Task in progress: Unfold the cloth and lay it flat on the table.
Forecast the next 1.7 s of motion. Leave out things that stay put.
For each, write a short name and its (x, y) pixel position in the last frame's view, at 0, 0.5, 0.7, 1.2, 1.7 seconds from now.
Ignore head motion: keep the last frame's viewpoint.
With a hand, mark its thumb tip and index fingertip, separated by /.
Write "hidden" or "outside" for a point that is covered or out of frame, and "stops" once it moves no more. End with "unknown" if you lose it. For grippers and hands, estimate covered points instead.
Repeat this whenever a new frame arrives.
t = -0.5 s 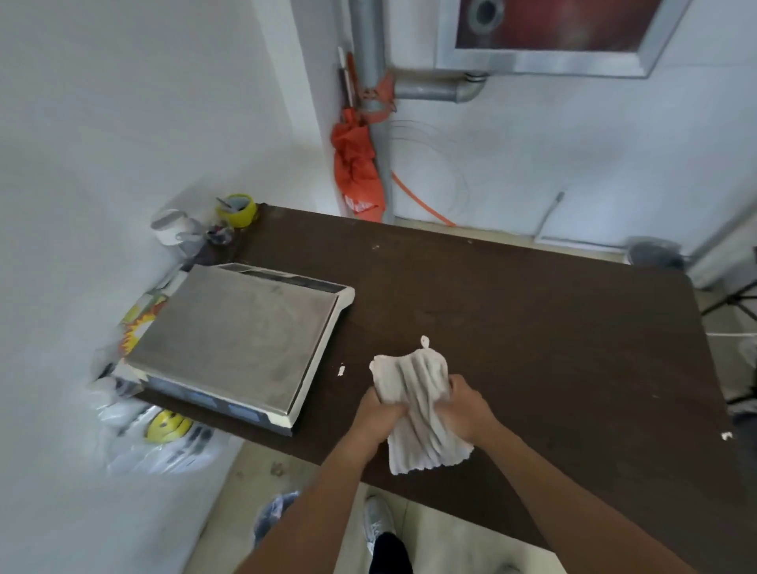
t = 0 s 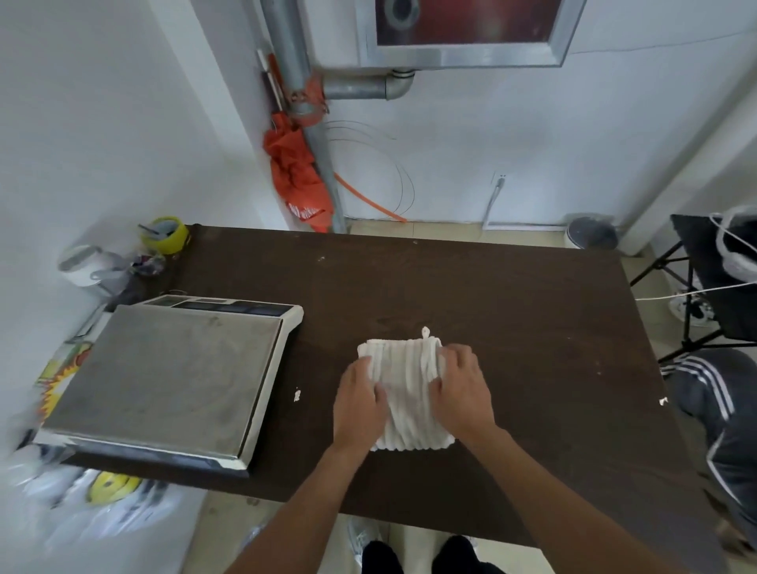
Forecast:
white ribbed cloth: (407, 393) (413, 393) (412, 392) (408, 382) (373, 293)
left hand: (376, 383)/(371, 360) (395, 408)/(372, 375) (388, 404)/(363, 377) (370, 361)/(362, 354) (351, 279)/(335, 263)
right hand: (440, 377)/(439, 356) (433, 401)/(434, 362) (430, 400)/(432, 364) (433, 362)/(447, 346) (403, 284)/(415, 269)

